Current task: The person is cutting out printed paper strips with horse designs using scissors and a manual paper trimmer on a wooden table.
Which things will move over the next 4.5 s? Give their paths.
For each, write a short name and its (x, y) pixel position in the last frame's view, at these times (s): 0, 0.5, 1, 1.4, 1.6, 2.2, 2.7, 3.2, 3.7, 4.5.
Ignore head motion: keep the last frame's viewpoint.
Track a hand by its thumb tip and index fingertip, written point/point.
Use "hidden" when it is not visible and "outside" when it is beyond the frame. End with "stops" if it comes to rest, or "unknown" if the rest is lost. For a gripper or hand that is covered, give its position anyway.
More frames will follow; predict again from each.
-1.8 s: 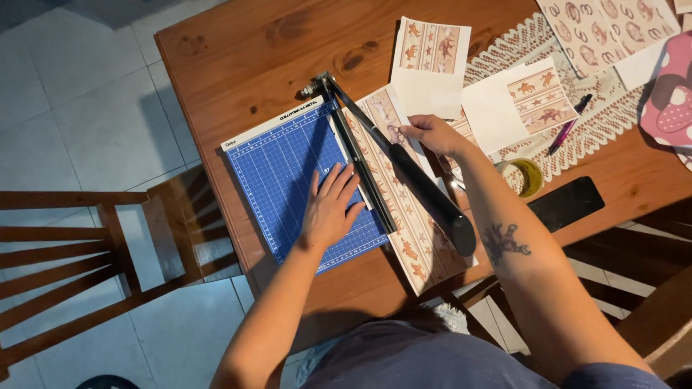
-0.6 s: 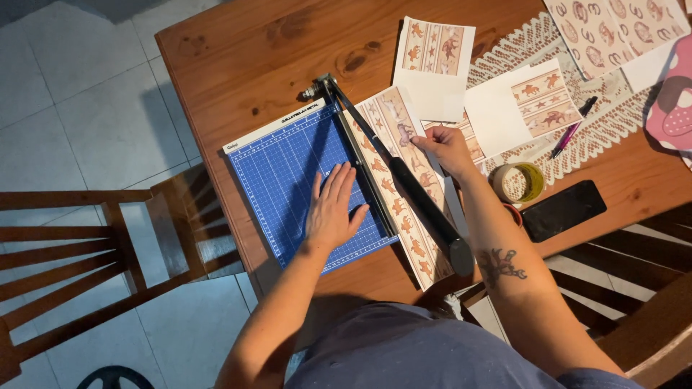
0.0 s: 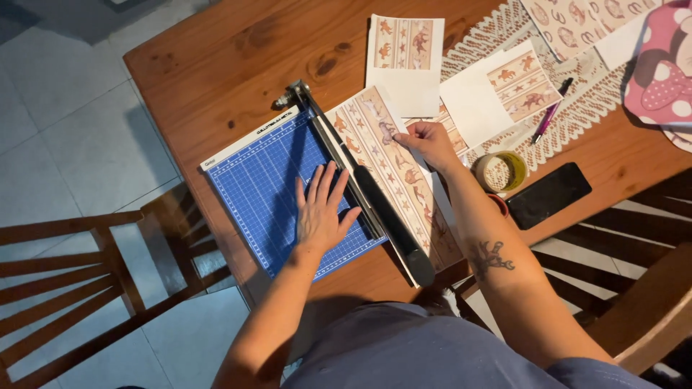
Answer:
blue guillotine paper trimmer: (294, 192) (293, 190) (297, 197) (324, 197) (325, 197) (314, 199) (305, 201) (297, 199) (303, 198) (304, 197)
left hand: (362, 208)/(347, 170) (361, 209)/(347, 172) (355, 203)/(341, 167) (454, 296)/(454, 221) (447, 268)/(461, 252) (451, 309)/(435, 297) (445, 306)/(428, 300) (435, 299)/(426, 289) (441, 304)/(425, 288) (347, 214)/(337, 187)
right hand: (395, 137)/(403, 140) (394, 136)/(403, 139) (393, 136)/(402, 139) (396, 137)/(410, 146) (395, 137)/(409, 146) (395, 135)/(411, 144) (393, 135)/(403, 141) (393, 137)/(400, 140) (394, 133)/(400, 135) (392, 279)/(401, 256)

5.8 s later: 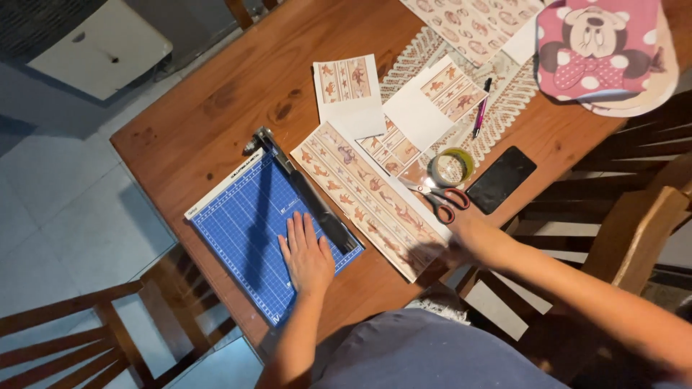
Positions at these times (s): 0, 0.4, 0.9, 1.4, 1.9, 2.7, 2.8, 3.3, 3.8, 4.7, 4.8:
blue guillotine paper trimmer: (276, 232) (275, 231) (258, 216) (255, 213) stops
long horse-print paper strip: (370, 200) (370, 200) (361, 201) (370, 198) (397, 194) (391, 188) (391, 195) (353, 238) (333, 258) (335, 285) (339, 287)
left hand: (322, 239)/(307, 216) (319, 243)/(305, 215) (304, 221)/(289, 203) (299, 217)/(287, 196) (328, 231)/(307, 207) (356, 252)/(327, 230) (345, 257)/(327, 241) (276, 285)/(255, 270) (251, 297)/(235, 287) (260, 328)/(249, 323) (261, 327)/(250, 324)
right hand: (444, 258)/(453, 257) (450, 257)/(457, 256) (403, 239)/(422, 208) (410, 216)/(416, 213) (426, 210)/(433, 207) (404, 215)/(408, 216) (396, 227)/(404, 226) (401, 238)/(408, 239) (403, 244)/(410, 249) (373, 126)/(386, 127) (375, 139)/(381, 136)

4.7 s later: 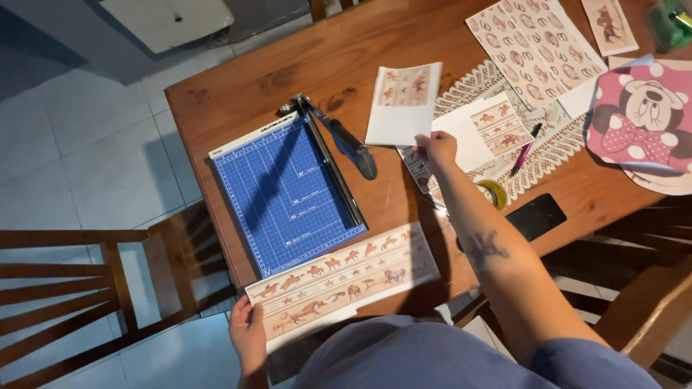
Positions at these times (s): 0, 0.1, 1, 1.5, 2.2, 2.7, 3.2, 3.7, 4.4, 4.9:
long horse-print paper strip: (342, 281) (345, 283) (353, 291) stops
small sheet with square horse print: (403, 103) (412, 108) (314, 249) (292, 264) (293, 267) (289, 268) (287, 270) (288, 271) (295, 240) (305, 236)
left hand: (258, 304)/(248, 296) (259, 304)/(248, 297) (286, 274)/(282, 273) (253, 286)/(254, 293) (249, 287)/(253, 295) (243, 287)/(248, 296) (245, 288)/(248, 298) (246, 287)/(248, 298) (261, 256)/(261, 259) (275, 248)/(274, 251)
right hand: (416, 138)/(429, 142) (415, 151)/(421, 149) (379, 232)/(382, 237) (373, 254)/(375, 259) (373, 260)/(375, 265) (369, 265)/(371, 268) (367, 267)/(368, 269) (368, 267)/(369, 270) (363, 252)/(365, 258) (364, 235)/(370, 246)

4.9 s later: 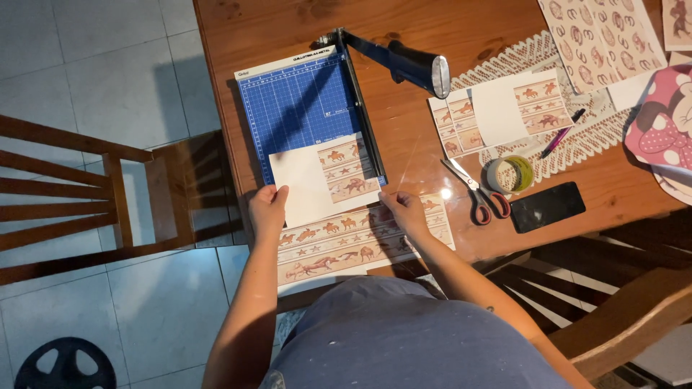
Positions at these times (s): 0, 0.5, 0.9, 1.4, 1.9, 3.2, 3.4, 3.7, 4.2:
small sheet with square horse print: (324, 178) (351, 160) (364, 157) (369, 153) (361, 150) (359, 133) stops
left hand: (289, 187)/(287, 191) (288, 180)/(265, 169) (347, 192)/(341, 169) (351, 185)/(344, 157) (347, 174)/(353, 148) (345, 154)/(334, 119) stops
right hand: (382, 191)/(384, 203) (397, 191)/(394, 201) (367, 208)/(368, 218) (402, 178)/(404, 188) (402, 145)/(416, 144) (403, 140)/(406, 148) (404, 140)/(406, 146) (405, 138)/(407, 146) (405, 138)/(407, 152)

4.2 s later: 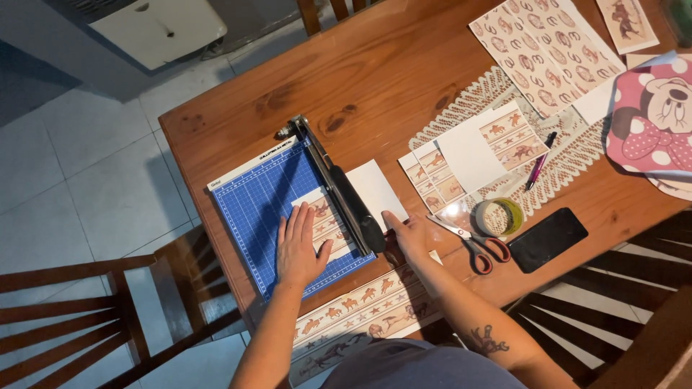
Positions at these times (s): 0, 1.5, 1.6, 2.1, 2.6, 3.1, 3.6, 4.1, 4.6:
blue guillotine paper trimmer: (292, 216) (292, 216) (292, 216) (288, 215) (281, 227) (290, 219) stops
small sheet with square horse print: (337, 216) (328, 220) (329, 221) (325, 225) (323, 223) (332, 227) (321, 220) (319, 222) (317, 224)
left hand: (332, 240)/(312, 209) (332, 243)/(311, 211) (333, 242)/(310, 210) (333, 240)/(312, 209) (332, 242)/(310, 210) (332, 241)/(316, 218) (338, 248)/(331, 224) stops
right hand: (383, 210)/(389, 221) (406, 193)/(403, 170) (385, 230)/(351, 168) (396, 299)/(400, 266) (370, 290)/(363, 244) (375, 231)/(385, 230) (361, 189)/(359, 193) (341, 189)/(346, 198) (345, 204)/(354, 210)

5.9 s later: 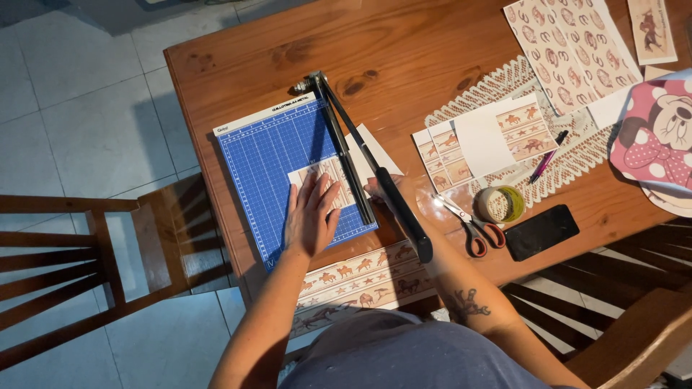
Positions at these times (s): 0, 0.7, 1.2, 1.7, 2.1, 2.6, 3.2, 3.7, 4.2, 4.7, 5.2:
small sheet with square horse print: (327, 185) (325, 184) (326, 185) (325, 187) (325, 188) (327, 191) (327, 191) (327, 191) (327, 186) (325, 185) (335, 204)
blank white paper offcut: (374, 155) (374, 155) (374, 155) (375, 155) (380, 153) (356, 314) hidden hidden hidden hidden hidden
left hand: (340, 209)/(339, 183) (341, 208)/(338, 183) (342, 208)/(341, 183) (340, 210)/(340, 183) (340, 210)/(340, 183) (364, 253)/(374, 228) outside (236, 290)/(212, 280) (351, 221)/(337, 191) (351, 219)/(336, 190) (339, 239)/(317, 210)
right hand: (363, 186)/(370, 184) (431, 283)/(399, 218) (408, 275)/(394, 235) (393, 167)/(391, 154) (381, 177)/(383, 170) (343, 271)/(343, 261) (370, 288)/(363, 278) (442, 225)/(440, 213) (385, 247)/(383, 212) (384, 219)/(382, 205) (377, 228)/(383, 231)

